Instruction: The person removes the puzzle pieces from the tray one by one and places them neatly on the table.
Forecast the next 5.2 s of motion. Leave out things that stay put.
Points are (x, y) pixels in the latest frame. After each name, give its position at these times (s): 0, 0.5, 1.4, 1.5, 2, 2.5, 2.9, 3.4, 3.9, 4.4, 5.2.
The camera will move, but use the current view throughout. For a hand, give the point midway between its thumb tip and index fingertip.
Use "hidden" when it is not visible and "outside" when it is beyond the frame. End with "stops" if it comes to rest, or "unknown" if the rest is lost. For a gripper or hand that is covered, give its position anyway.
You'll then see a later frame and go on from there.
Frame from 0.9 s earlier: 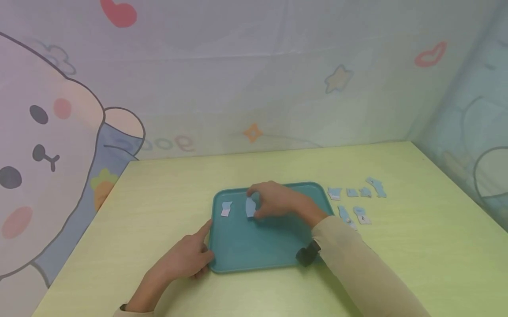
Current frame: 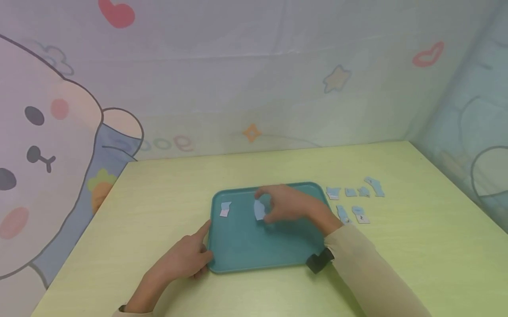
light blue tapered puzzle piece: (260, 210) (265, 210) (272, 211) (272, 211) (275, 210) (281, 203) (291, 197) (308, 187) (322, 183) (339, 182) (353, 183)
right hand: (259, 205) (263, 205) (270, 205) (271, 205) (273, 205) (280, 199) (289, 193) (306, 186) (320, 183) (337, 182) (347, 182)

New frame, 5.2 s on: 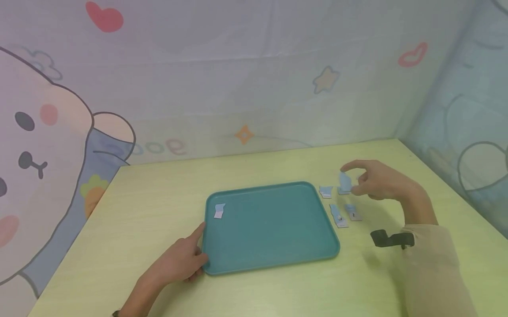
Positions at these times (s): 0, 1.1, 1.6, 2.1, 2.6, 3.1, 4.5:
light blue tapered puzzle piece: (345, 181) (358, 192) (361, 198) (363, 205) stops
right hand: (340, 181) (352, 189) (355, 194) (356, 201) (357, 204) (355, 194) (299, 180)

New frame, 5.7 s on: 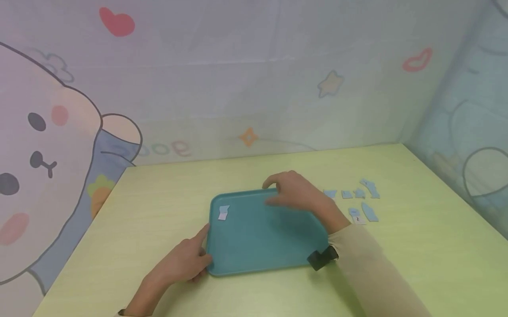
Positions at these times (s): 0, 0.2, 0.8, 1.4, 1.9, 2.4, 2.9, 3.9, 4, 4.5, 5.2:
blue and white puzzle piece: (223, 212) (223, 212) (223, 212) (223, 212) (223, 212) (223, 212) (223, 212) (227, 211) (228, 210) (233, 207) (244, 206)
right hand: (262, 193) (256, 195) (244, 198) (236, 201) (231, 203) (228, 208) (228, 213) (232, 211) (231, 209) (234, 203) (244, 203)

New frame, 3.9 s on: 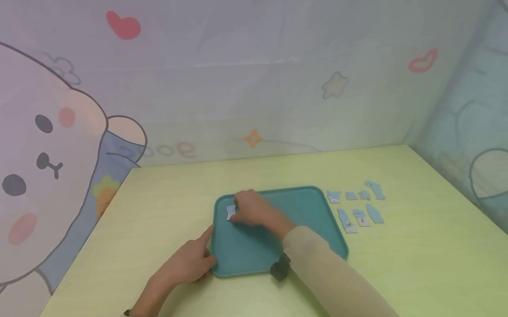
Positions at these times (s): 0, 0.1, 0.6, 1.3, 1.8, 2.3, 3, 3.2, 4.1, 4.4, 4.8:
blue and white puzzle piece: (231, 212) (232, 211) (236, 208) (247, 207) (257, 208) (268, 206) (278, 200) (283, 197) (332, 182) (344, 183) (357, 185)
right hand: (235, 212) (235, 210) (238, 204) (248, 204) (257, 205) (268, 203) (278, 197) (283, 195) (329, 183) (340, 184) (351, 185)

